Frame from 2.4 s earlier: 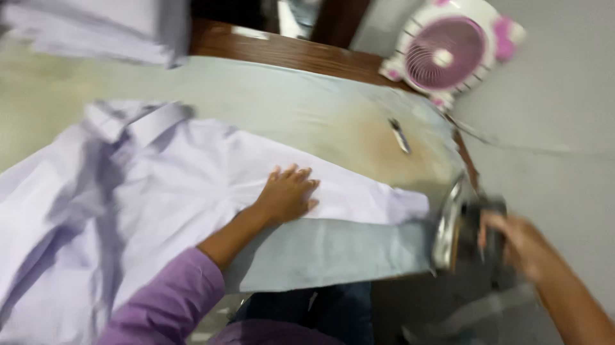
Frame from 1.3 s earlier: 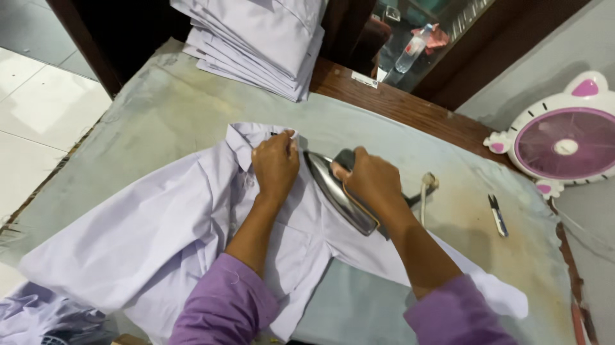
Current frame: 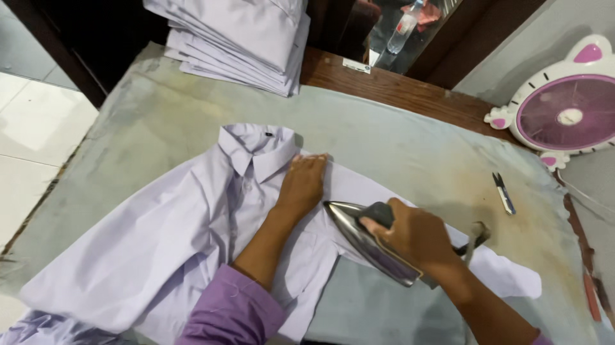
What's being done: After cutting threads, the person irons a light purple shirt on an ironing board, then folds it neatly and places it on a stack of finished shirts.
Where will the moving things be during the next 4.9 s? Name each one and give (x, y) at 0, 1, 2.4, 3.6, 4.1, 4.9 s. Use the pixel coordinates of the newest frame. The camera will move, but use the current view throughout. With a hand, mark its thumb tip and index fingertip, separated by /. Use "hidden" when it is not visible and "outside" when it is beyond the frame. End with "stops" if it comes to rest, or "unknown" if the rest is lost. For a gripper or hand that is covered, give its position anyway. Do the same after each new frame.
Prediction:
steel and dark grey clothes iron: (384, 244) (389, 243) (413, 246) (493, 264) (524, 265) (517, 280)
left hand: (320, 176)/(328, 162) (312, 167)/(301, 155) (301, 152)/(315, 139) (382, 223)/(373, 195) (380, 219)/(373, 191) (364, 199)/(354, 174)
right hand: (365, 229)/(394, 223) (377, 221)/(389, 209) (397, 221)/(414, 220) (482, 230)/(508, 232) (516, 240)/(531, 238) (494, 260)/(500, 253)

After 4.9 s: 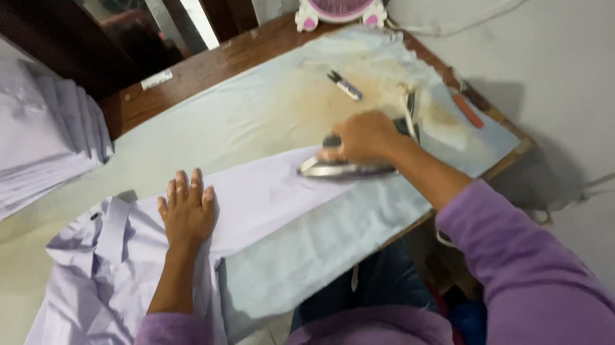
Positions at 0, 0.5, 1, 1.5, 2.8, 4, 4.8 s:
steel and dark grey clothes iron: (357, 159) (340, 157) (343, 169) (387, 159) (383, 155) (386, 146) (304, 182)
right hand: (322, 162)/(340, 145) (305, 155)/(322, 141) (309, 157)/(329, 142) (361, 139)/(385, 131) (357, 128)/(373, 123) (367, 113)/(394, 109) (293, 185)/(303, 166)

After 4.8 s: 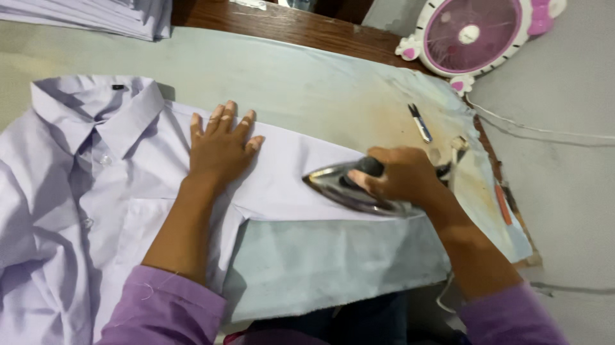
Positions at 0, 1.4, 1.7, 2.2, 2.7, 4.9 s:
steel and dark grey clothes iron: (368, 188) (242, 130) (232, 129) (289, 208) (328, 196) (397, 119)
light purple long-sleeved shirt: (120, 206) (120, 206) (120, 206) (120, 206) (120, 206) (163, 26)
left hand: (261, 140)/(252, 119) (155, 112)/(163, 90) (155, 113)/(161, 91) (150, 95)/(150, 78) (240, 148)/(243, 122) outside
right hand: (357, 185)/(375, 172) (203, 100)/(232, 97) (191, 95)/(224, 93) (259, 194)/(290, 176) (300, 165)/(335, 169) (458, 118)/(459, 107)

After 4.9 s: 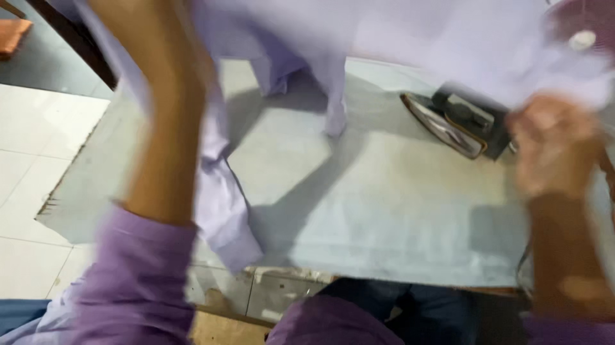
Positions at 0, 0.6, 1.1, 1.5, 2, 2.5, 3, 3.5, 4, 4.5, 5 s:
steel and dark grey clothes iron: (459, 124) (459, 124) (459, 124) (459, 124) (459, 124) (459, 124) (459, 124) (454, 113) (421, 189) (362, 144) (327, 148)
light purple long-sleeved shirt: (288, 48) (213, 133) (224, 139) (262, 29) (318, 61) (302, 101) (296, 86) stops
left hand: (180, 22)/(165, 48) (108, 175)/(59, 108) (127, 163)/(73, 88) outside (233, 101)/(233, 76) (254, 152)/(252, 126) (378, 203)/(374, 167) (350, 160)/(350, 148) (352, 119)/(354, 123) (314, 109)/(329, 90) (231, 127)/(219, 132)
right hand: (536, 118)/(538, 108) (422, 255)/(419, 219) (375, 234)/(356, 225) (533, 89)/(527, 77) (510, 167)/(496, 153) (508, 238)/(499, 213) (471, 202)/(494, 192) (455, 100)/(478, 95) (425, 190)/(454, 188) (344, 135)/(375, 127) (324, 139)/(347, 134)

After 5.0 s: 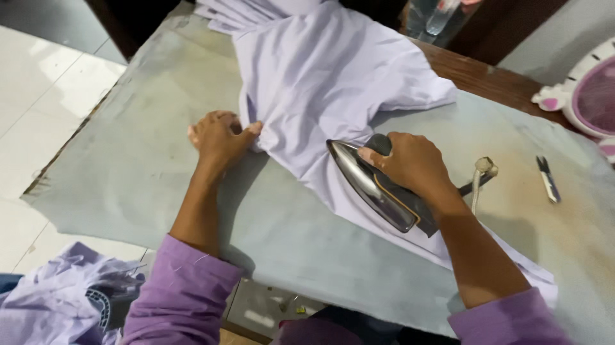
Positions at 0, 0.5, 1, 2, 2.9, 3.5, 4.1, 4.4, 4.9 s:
steel and dark grey clothes iron: (382, 187) (332, 204) (313, 203) (278, 193) (351, 164) (325, 168) (369, 165) (382, 229) (443, 233)
light purple long-sleeved shirt: (336, 91) (329, 97) (327, 100) (327, 101) (327, 109) (326, 104) (326, 106) (323, 109) (318, 101)
left hand: (257, 130)/(241, 133) (242, 119)/(239, 120) (240, 122)/(240, 117) (236, 122)/(235, 124) (231, 119)/(227, 123) (231, 117)/(229, 121) (232, 120)/(233, 121) (232, 119)/(234, 120) (230, 120)/(228, 125)
right hand: (365, 165)/(388, 162) (318, 194)/(340, 181) (309, 184)/(335, 176) (282, 173)/(317, 166) (365, 169)/(388, 160) (328, 181)/(355, 169) (362, 160)/(392, 154) (381, 246)/(411, 231) (407, 224)/(430, 225)

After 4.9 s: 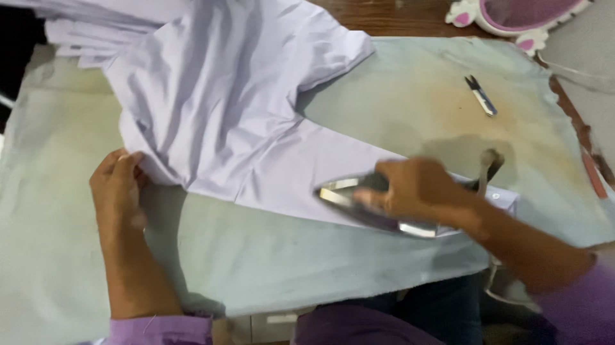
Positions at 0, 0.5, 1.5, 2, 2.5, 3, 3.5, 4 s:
steel and dark grey clothes iron: (386, 203) (401, 151) (497, 208) (456, 173) (472, 179) (449, 181) (374, 158) (349, 130)
light purple long-sleeved shirt: (235, 101) (244, 93) (244, 93) (244, 93) (244, 93) (262, 96) (260, 94) (244, 97)
left hand: (140, 164)/(140, 170) (213, 151)/(208, 127) (360, 172)/(349, 145) (351, 166)/(340, 139) (200, 204)/(194, 217) (217, 191)/(211, 221) (224, 189)/(218, 220) (223, 193)/(213, 199)
right hand: (359, 198)/(383, 188) (372, 131)/(398, 127) (474, 205)/(494, 191) (429, 165)/(447, 150) (439, 168)/(466, 160) (410, 174)/(429, 163) (339, 148)/(357, 134) (316, 131)/(332, 112)

